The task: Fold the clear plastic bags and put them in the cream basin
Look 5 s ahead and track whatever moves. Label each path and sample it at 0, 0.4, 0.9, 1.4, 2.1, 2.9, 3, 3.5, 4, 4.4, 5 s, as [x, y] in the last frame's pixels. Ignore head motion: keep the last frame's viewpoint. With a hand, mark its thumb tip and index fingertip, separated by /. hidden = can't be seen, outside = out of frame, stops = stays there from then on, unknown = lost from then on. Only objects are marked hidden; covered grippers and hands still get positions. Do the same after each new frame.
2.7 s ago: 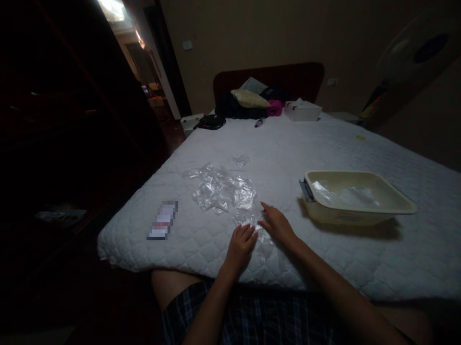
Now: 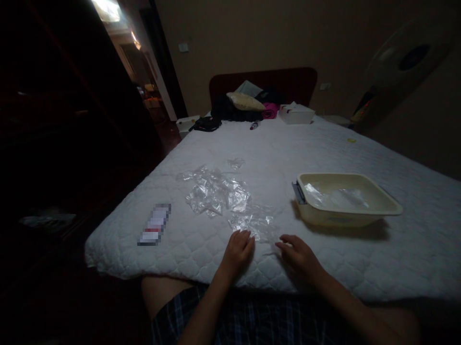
left hand: [250, 245]/[255, 240] [264, 248]/[268, 238] [269, 246]/[271, 239] [273, 248]/[271, 247] [265, 242]/[266, 232] [263, 244]/[265, 239] [265, 247]/[268, 240] [266, 250]/[271, 248] [266, 252]/[268, 247] [262, 248]/[266, 242] [264, 248]/[268, 239]
right hand: [283, 251]/[274, 245] [270, 270]/[272, 250] [283, 258]/[276, 249] [284, 247]/[281, 238] [276, 238]/[276, 232] [271, 231]/[270, 225] [269, 228]/[269, 223] [265, 223]/[262, 218] [270, 231]/[264, 228] [269, 235]/[265, 233] [274, 247]/[268, 240]

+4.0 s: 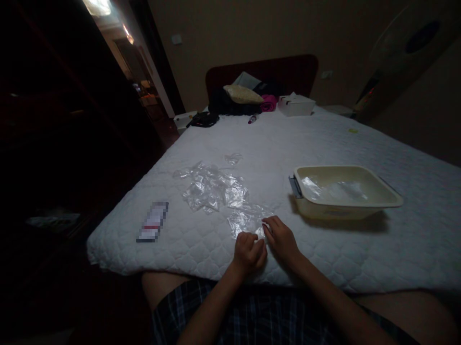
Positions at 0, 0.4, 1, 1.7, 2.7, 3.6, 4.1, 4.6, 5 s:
left hand: [262, 246]/[265, 242] [258, 243]/[262, 237] [261, 243]/[264, 234] [227, 223]/[231, 218] [231, 215]/[231, 218] [232, 213]/[232, 209] [232, 211]/[233, 207] [232, 211]/[232, 207] [233, 212]/[232, 211]
right hand: [266, 226]/[261, 223] [266, 230]/[261, 228] [270, 241]/[264, 235] [279, 225]/[277, 223] [269, 222]/[265, 220] [269, 215]/[268, 212] stops

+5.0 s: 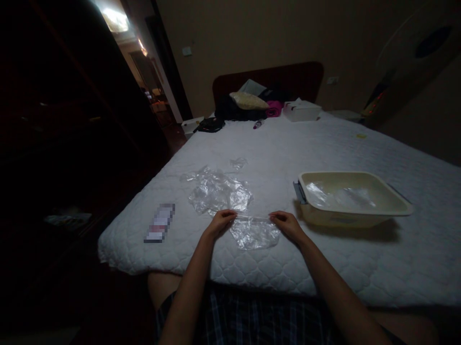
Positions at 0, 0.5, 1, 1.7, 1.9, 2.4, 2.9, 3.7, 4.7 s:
left hand: [238, 216]/[236, 215] [236, 215]/[237, 215] [238, 224]/[237, 220] [250, 225]/[247, 231] [249, 226]/[246, 232] [228, 228]/[226, 236] [237, 229]/[234, 227] [237, 228]/[234, 223] unknown
right hand: [271, 219]/[269, 216] [276, 222]/[270, 220] [271, 221]/[270, 222] [264, 228]/[263, 229] [264, 229]/[263, 229] [276, 228]/[282, 232] [268, 232]/[276, 231] [268, 231]/[269, 221] [270, 226]/[270, 221]

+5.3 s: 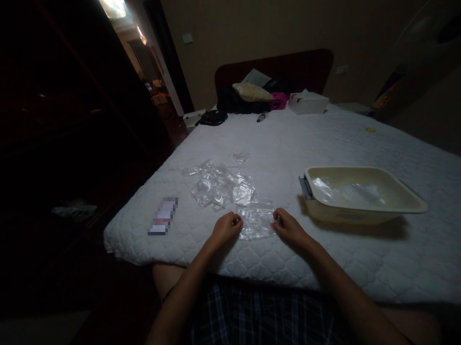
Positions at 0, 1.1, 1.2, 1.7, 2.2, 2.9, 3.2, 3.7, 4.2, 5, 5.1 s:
left hand: [241, 222]/[242, 223] [270, 242]/[274, 241] [271, 244]/[275, 244] [269, 241]/[274, 235] [270, 242]/[275, 235] [272, 242]/[274, 234] [273, 246]/[276, 243] [267, 248]/[268, 236] [265, 240]/[268, 227] [273, 253]/[278, 246] [273, 252]/[279, 243]
right hand: [274, 225]/[274, 221] [278, 219]/[278, 219] [280, 219]/[281, 219] [288, 212]/[290, 215] [281, 242]/[277, 232] [305, 258]/[294, 253] [305, 258]/[292, 252] [305, 261]/[293, 255] [306, 253]/[297, 247] [294, 239]/[283, 233] [292, 236]/[282, 231]

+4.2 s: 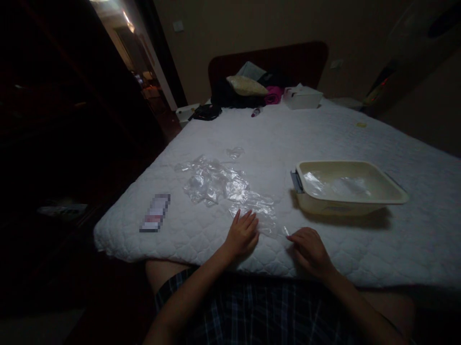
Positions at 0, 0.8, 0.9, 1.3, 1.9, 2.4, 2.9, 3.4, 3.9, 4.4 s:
left hand: [257, 233]/[260, 221] [265, 245]/[270, 238] [265, 245]/[271, 236] [268, 247]/[273, 241] [265, 247]/[272, 237] [265, 247]/[273, 239] [261, 244]/[266, 235] [260, 243]/[265, 236] [257, 244]/[263, 238] [231, 206]/[231, 206]
right hand: [296, 245]/[287, 239] [284, 232]/[274, 227] [283, 229]/[273, 224] [277, 231]/[267, 225] [273, 226]/[271, 216] [270, 227]/[272, 224] [270, 229]/[266, 228] [271, 226]/[272, 227] [277, 221]/[276, 220] [277, 207]/[276, 209]

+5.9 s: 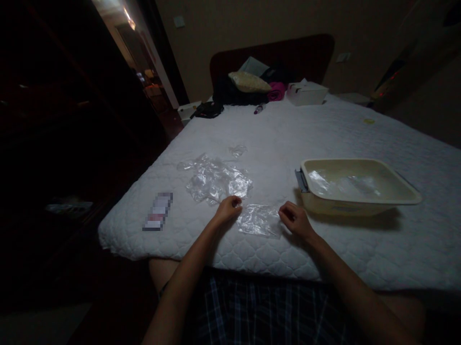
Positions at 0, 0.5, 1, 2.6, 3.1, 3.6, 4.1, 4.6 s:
right hand: [279, 212]/[279, 215] [270, 222]/[270, 222] [274, 210]/[278, 210] [270, 211]/[275, 211] [272, 211]/[273, 211] [286, 210]/[286, 211] [291, 225]/[288, 221] [286, 226]/[283, 219]

